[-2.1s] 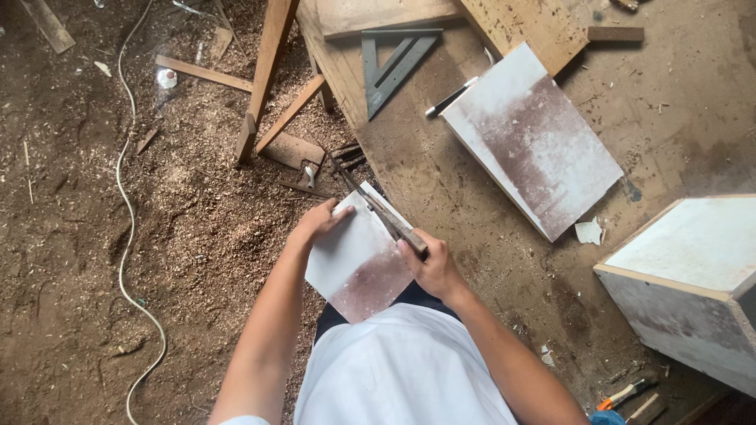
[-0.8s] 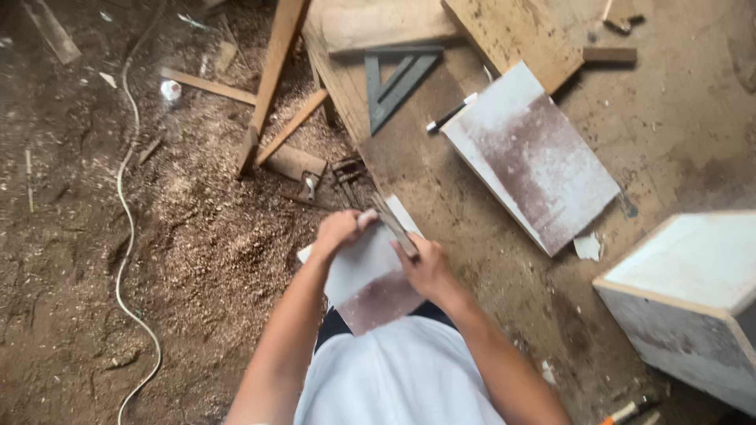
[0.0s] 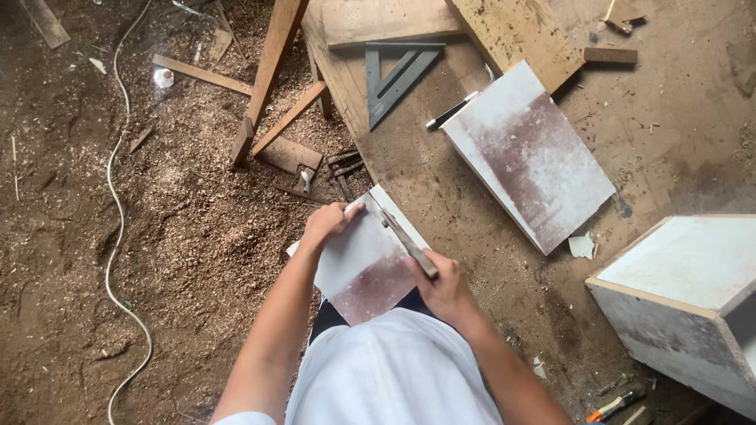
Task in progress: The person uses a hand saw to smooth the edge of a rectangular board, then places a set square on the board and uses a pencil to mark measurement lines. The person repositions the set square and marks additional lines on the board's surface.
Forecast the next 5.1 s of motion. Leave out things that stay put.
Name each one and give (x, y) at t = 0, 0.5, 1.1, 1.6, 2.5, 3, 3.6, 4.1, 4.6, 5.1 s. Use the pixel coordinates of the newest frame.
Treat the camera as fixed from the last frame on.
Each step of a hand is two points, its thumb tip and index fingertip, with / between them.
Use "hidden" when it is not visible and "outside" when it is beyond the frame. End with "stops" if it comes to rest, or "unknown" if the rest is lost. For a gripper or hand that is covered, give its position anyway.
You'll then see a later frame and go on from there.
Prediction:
hand saw with wooden handle: (389, 222) (368, 191) (368, 185) (375, 200) (399, 228) (371, 198) (419, 246) (376, 209) (389, 227) (421, 242)
left hand: (363, 206)/(350, 213) (363, 208)/(351, 213) (360, 203)/(348, 210) (360, 203)/(347, 209) (354, 197)/(344, 203) (360, 200)/(347, 207) (353, 199)/(342, 207) (355, 200)/(345, 206) (353, 197)/(344, 201) (350, 195)/(342, 206)
right hand: (408, 259)/(412, 271) (385, 222)/(394, 239) (387, 221)/(393, 237) (392, 237)/(394, 249) (424, 265)/(423, 271) (396, 239)/(407, 259) (449, 292)/(450, 300) (402, 247)/(406, 261) (413, 270)/(419, 277) (452, 282)/(461, 301)

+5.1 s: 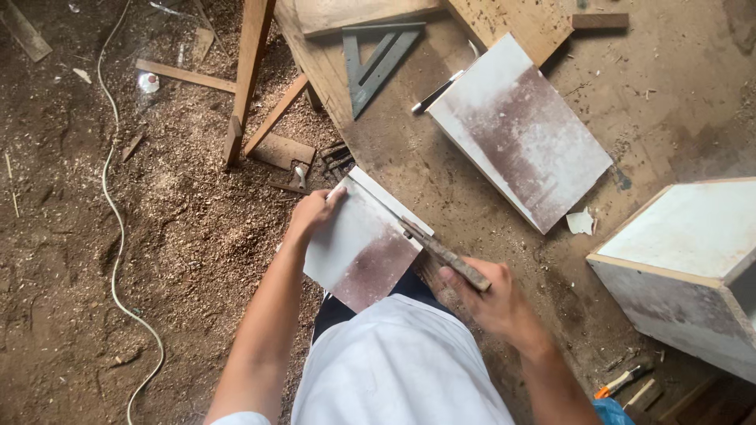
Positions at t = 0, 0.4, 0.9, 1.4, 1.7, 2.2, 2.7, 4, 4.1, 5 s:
hand saw with wooden handle: (413, 231) (421, 233) (412, 229) (359, 178) (385, 207) (366, 179) (379, 201) (377, 204) (355, 179) (362, 189)
left hand: (343, 188)/(337, 199) (356, 194)/(347, 204) (354, 190)/(346, 200) (357, 194)/(348, 200) (353, 190)/(347, 195) (357, 194)/(348, 196) (353, 192)/(343, 198) stops
right hand: (446, 269)/(458, 288) (453, 272)/(466, 288) (437, 269)/(445, 288) (382, 208)/(395, 223) (410, 245)/(421, 261) (380, 197)/(398, 209) (405, 240)/(405, 246) (394, 241)/(404, 256) (365, 206)/(379, 219) (378, 224)/(390, 230)

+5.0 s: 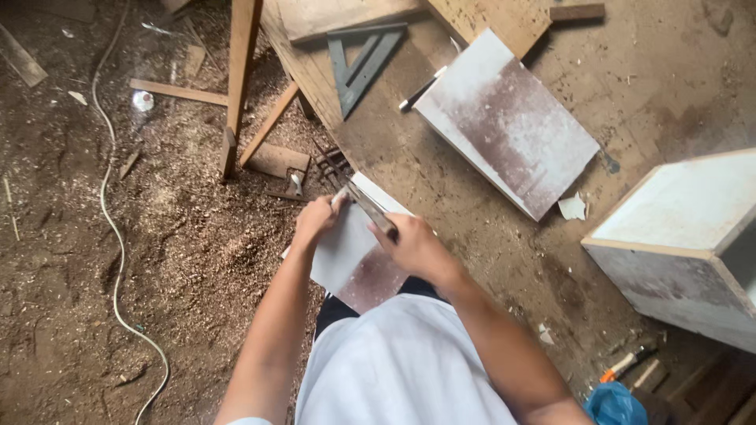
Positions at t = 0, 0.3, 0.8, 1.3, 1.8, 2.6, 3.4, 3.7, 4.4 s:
hand saw with wooden handle: (352, 191) (396, 233) (381, 226) (346, 180) (364, 200) (329, 184) (389, 228) (377, 220) (346, 184)
right hand: (370, 225)/(382, 230) (420, 277)/(434, 293) (402, 268)/(413, 281) (360, 206)/(372, 217) (388, 235)/(399, 251) (352, 215)/(369, 222) (418, 264)/(436, 283) (404, 254)/(416, 270) (375, 212)/(392, 229)

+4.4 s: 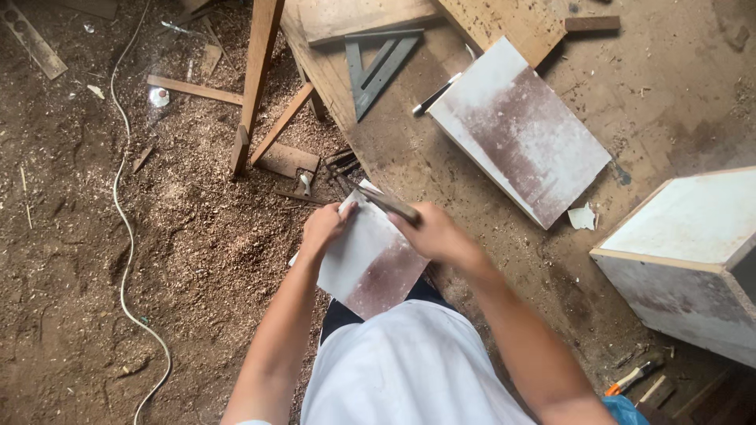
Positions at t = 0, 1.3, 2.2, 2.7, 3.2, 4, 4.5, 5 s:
small white and maroon board: (366, 251) (338, 211) (366, 229) (370, 242) (370, 246) stops
hand saw with wooden handle: (363, 191) (351, 204) (391, 215) (392, 211) (411, 222) (371, 191) (359, 176) (358, 172)
left hand: (354, 204)/(345, 214) (324, 198)/(301, 200) (351, 202)/(337, 196) (354, 192)/(342, 204) (361, 194)/(348, 210) stops
right hand: (391, 220)/(406, 238) (417, 286)/(439, 295) (429, 267)/(440, 283) (427, 255)/(435, 265) (445, 263)/(454, 278) (394, 223)/(409, 239) (376, 194)/(395, 215) (378, 188)/(388, 197)

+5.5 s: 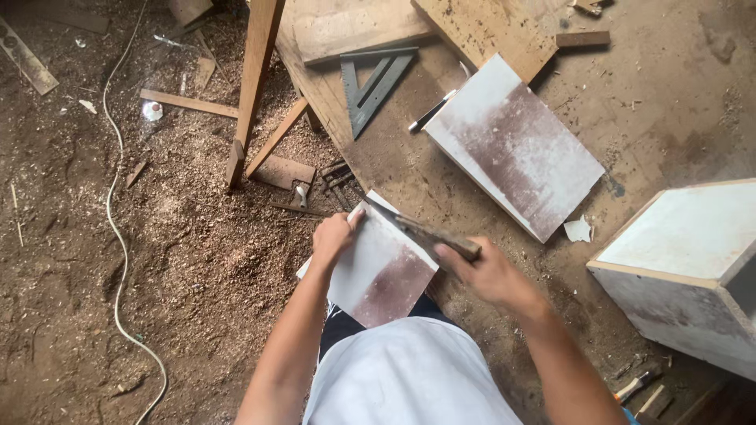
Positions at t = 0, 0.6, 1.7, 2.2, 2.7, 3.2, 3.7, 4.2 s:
hand saw with wooden handle: (410, 226) (409, 224) (367, 190) (356, 183) (365, 197) (387, 216) (385, 206) (432, 176)
left hand: (363, 209)/(351, 220) (362, 210)/(351, 223) (367, 213)/(355, 223) (373, 217)/(357, 230) (367, 217)/(354, 225) (362, 212)/(348, 222) (381, 228)/(355, 223) (387, 258)/(365, 247)
right hand: (432, 249)/(438, 268) (436, 246)/(440, 262) (383, 213)/(404, 230) (379, 196)/(392, 211) (384, 217)/(406, 234) (409, 250)/(416, 262) (413, 251)/(417, 265) (443, 230)/(439, 241)

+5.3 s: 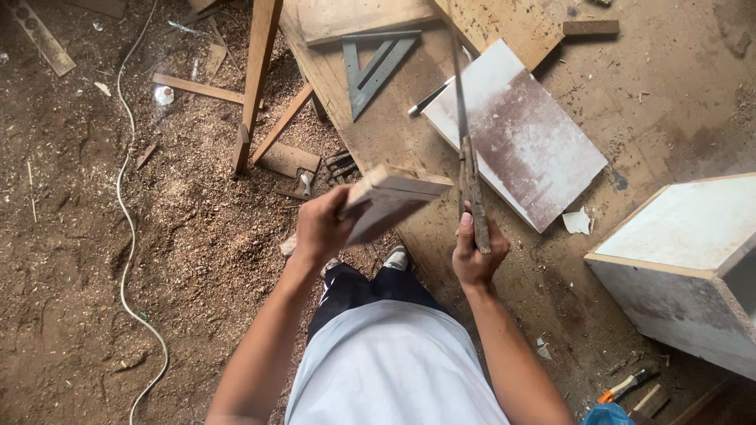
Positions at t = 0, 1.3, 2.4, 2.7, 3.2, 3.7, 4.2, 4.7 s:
small white and maroon board: (376, 207) (361, 219) (351, 189) (350, 189) (361, 184) (370, 175) (360, 237) (365, 264)
hand saw with wooden handle: (465, 142) (481, 164) (489, 153) stops
gray triangular set square: (372, 65) (372, 65) (372, 65) (372, 65) (349, 72) (384, 65) (375, 149) (394, 203)
left hand: (363, 204)/(358, 191) (314, 188)/(322, 193) (299, 158)/(307, 161) (301, 156)/(310, 163) (306, 156)/(313, 159) (317, 136)/(328, 140) (321, 172)/(335, 176) (334, 181)/(331, 206)
right hand: (469, 215)/(465, 206) (468, 252)/(471, 227) (417, 85)/(427, 67) (395, 62)/(410, 27) (399, 75)/(408, 71) (436, 117)/(430, 109) (432, 181)/(433, 171) (444, 223)/(442, 209)

